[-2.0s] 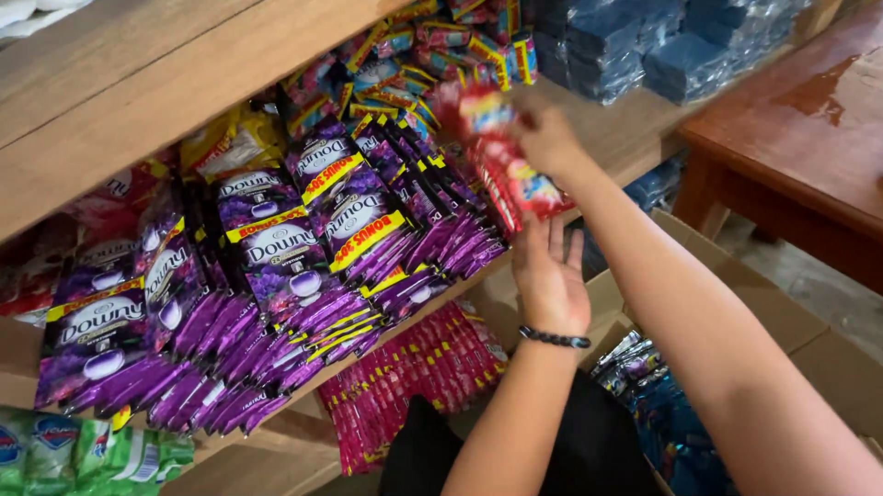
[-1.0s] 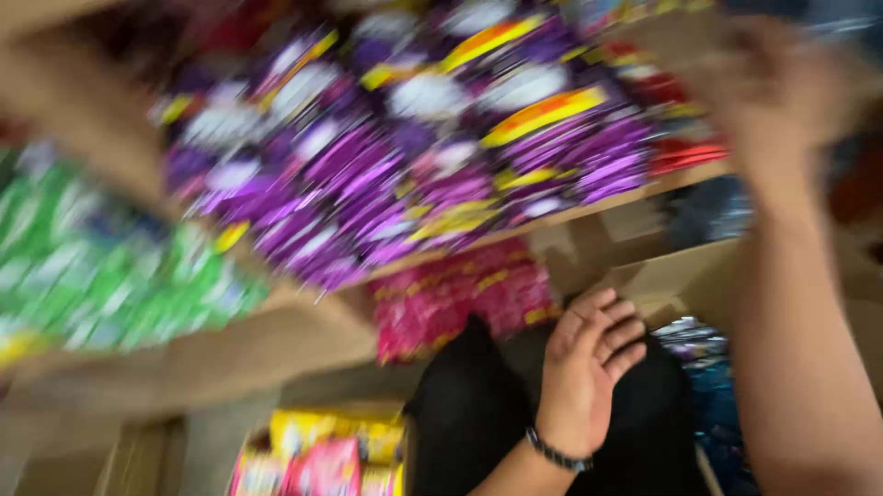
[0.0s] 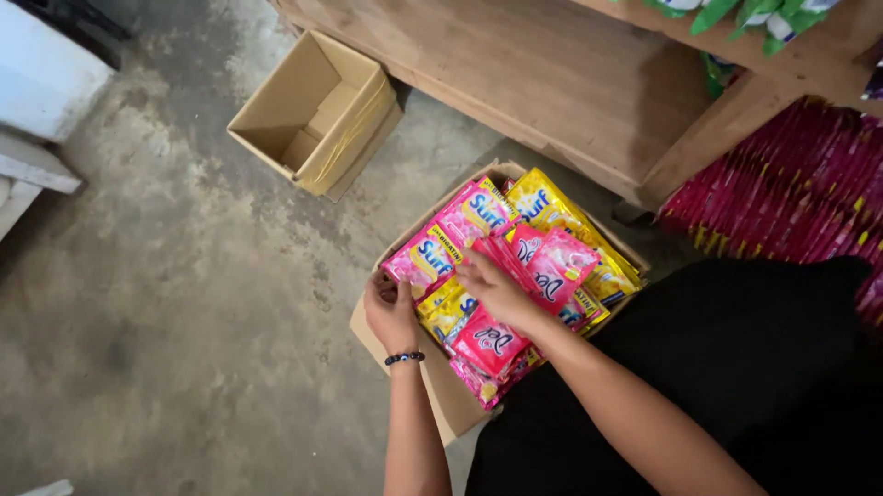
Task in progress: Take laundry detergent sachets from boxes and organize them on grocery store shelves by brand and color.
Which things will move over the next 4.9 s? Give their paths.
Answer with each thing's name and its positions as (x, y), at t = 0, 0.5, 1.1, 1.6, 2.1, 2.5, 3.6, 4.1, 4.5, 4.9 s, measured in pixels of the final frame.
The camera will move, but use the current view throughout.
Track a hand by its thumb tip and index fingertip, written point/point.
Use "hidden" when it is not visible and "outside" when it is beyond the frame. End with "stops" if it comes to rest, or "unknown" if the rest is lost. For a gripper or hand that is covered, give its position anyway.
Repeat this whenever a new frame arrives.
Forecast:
pink Surf sachet strip: (448, 237) (450, 225) (513, 254) (517, 264) (841, 295) outside outside outside hidden hidden
single pink Del sachet: (493, 259) (493, 259) (493, 259) (493, 259) (493, 259) (493, 259) (493, 259) (493, 259) (493, 259) (462, 248)
left hand: (405, 277)/(385, 269) (427, 275)/(406, 260) (544, 339)/(559, 320) (517, 277)/(512, 245) outside outside outside outside (613, 313)/(624, 313) (492, 296)/(449, 244)
right hand: (465, 279)/(463, 249) (464, 269)/(459, 249) (536, 225)/(464, 243) (537, 239)/(533, 213) (881, 386)/outside unknown

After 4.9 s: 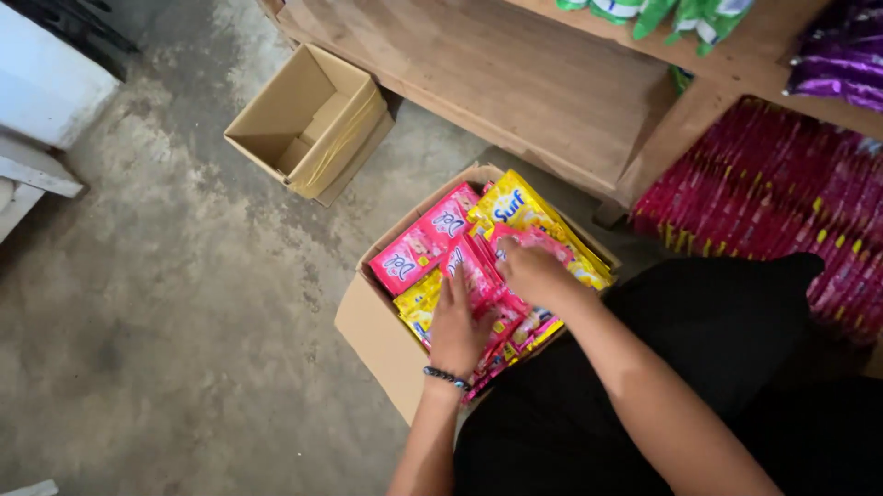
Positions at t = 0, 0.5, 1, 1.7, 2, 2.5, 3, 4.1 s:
single pink Del sachet: (469, 266) (436, 250) (421, 253) stops
pink Del sachet strip: (508, 296) (508, 296) (508, 296) (510, 291) (488, 292) (483, 298) (526, 264) (452, 250)
left hand: (497, 312)/(456, 263) (427, 261)/(411, 253) (427, 291)/(398, 275) (448, 307)/(448, 301) (425, 296)/(471, 298) (469, 321)/(462, 289) (510, 322)/(478, 294) (436, 303)/(408, 273)
right hand: (501, 262)/(504, 251) (491, 259)/(477, 237) (526, 246)/(527, 226) (476, 343)/(468, 298) (469, 346)/(451, 325) (527, 269)/(538, 292) (551, 229)/(541, 216) (533, 247)/(537, 224)

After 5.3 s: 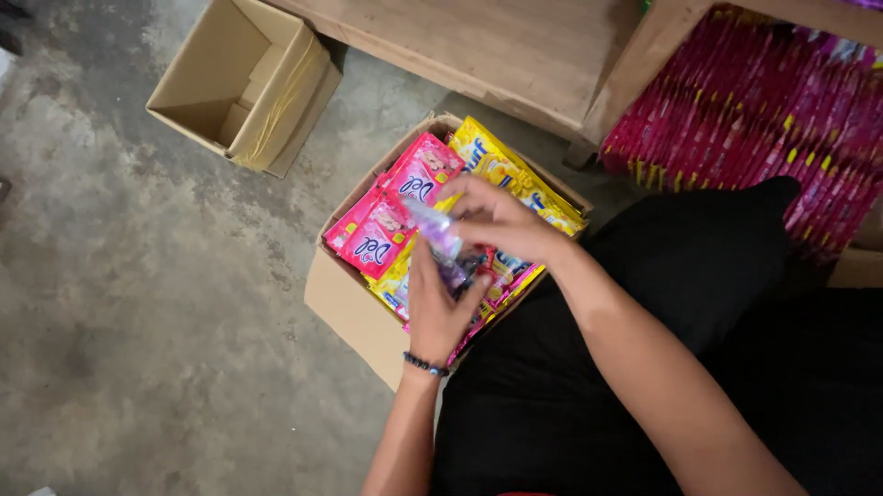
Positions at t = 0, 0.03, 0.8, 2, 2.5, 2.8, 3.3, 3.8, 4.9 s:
purple Surf sachet strip: (441, 241) (438, 241) (367, 192) (389, 207) (372, 220) stops
folded red Surf sachets: hidden hidden (462, 286) (462, 286) (458, 267) (433, 249) (437, 250) (441, 251) (399, 266)
pink Surf sachet strip: (476, 272) (476, 272) (476, 272) (476, 272) (476, 272) (476, 272) (468, 288) (485, 279) (488, 219)
left hand: (488, 278)/(421, 233) (482, 269)/(425, 229) (341, 207)/(360, 172) (369, 257)/(321, 246) (480, 300)/(465, 258) (449, 271)/(433, 238) (443, 263)/(437, 236) (458, 256)/(435, 230) (411, 174)/(430, 148)
right hand: (456, 235)/(440, 203) (455, 236)/(438, 204) (462, 209)/(448, 192) (503, 223)/(506, 205) (513, 241)/(514, 217) (513, 240)/(506, 208) (509, 239)/(501, 216) (524, 194)/(527, 178) (492, 207)/(480, 179)

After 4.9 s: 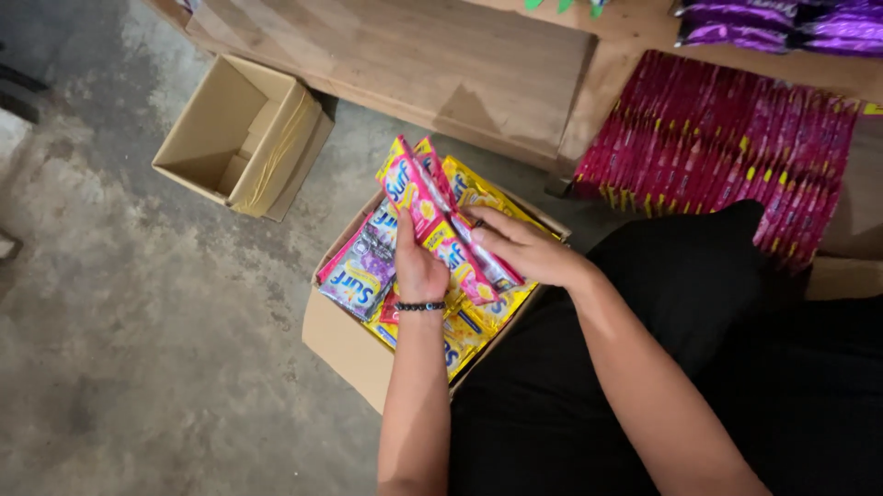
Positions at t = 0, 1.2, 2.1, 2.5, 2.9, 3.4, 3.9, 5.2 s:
folded red Surf sachets: (392, 309) (392, 309) (392, 309) (392, 309) (392, 309) (392, 309) (392, 309) (391, 284)
pink Surf sachet strip: (444, 225) hidden outside hidden hidden hidden hidden hidden
left hand: (404, 209)/(421, 187) outside outside (711, 315)/(725, 313) (446, 343)/(438, 328) (452, 326)/(430, 304) (462, 326)/(425, 294) (455, 308)/(403, 276)

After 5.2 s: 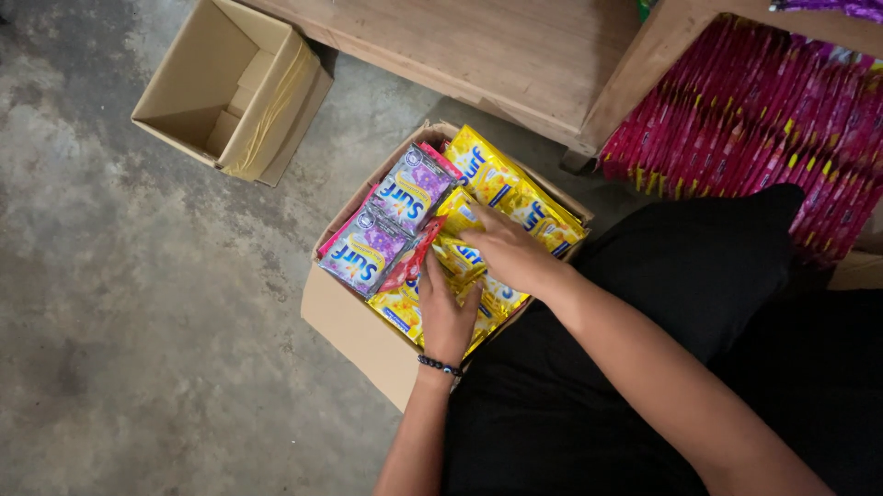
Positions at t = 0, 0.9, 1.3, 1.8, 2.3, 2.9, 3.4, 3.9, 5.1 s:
yellow Surf sachet strip: (457, 241) (470, 239) (492, 205) (521, 212) (493, 185) (665, 190) outside hidden hidden
left hand: (482, 284)/(426, 247) (462, 292)/(431, 253) (473, 296)/(451, 279) (502, 232)/(482, 175) (473, 185)/(478, 167) (653, 197)/(620, 114) outside outside (749, 334)/(752, 337)
right hand: (488, 247)/(465, 230) (509, 208)/(504, 190) (526, 173)/(525, 157) (539, 186)/(534, 174) (527, 162)/(522, 132) (692, 220)/(737, 152) outside unknown

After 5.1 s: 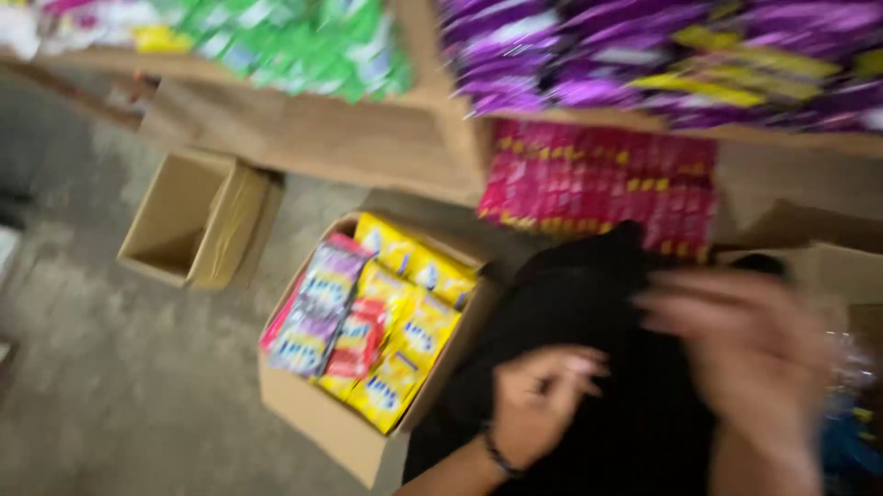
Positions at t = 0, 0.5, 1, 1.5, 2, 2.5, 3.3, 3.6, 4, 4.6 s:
yellow Surf sachet strip: (406, 361) (406, 361) (406, 361) (381, 355) (364, 354) (392, 389) (711, 303) outside outside outside
left hand: (581, 359)/(591, 361) (392, 396)/(372, 373) (385, 418)/(370, 375) (356, 403)/(361, 380) (352, 373)/(343, 370) (384, 355)/(400, 335) (683, 309)/(677, 239) outside outside outside
right hand: (627, 333)/(619, 305) (424, 311)/(426, 308) (423, 313)/(424, 301) (396, 381)/(383, 359) (383, 372)/(377, 359) (416, 447)/(385, 434) (691, 360)/(729, 327) outside outside outside

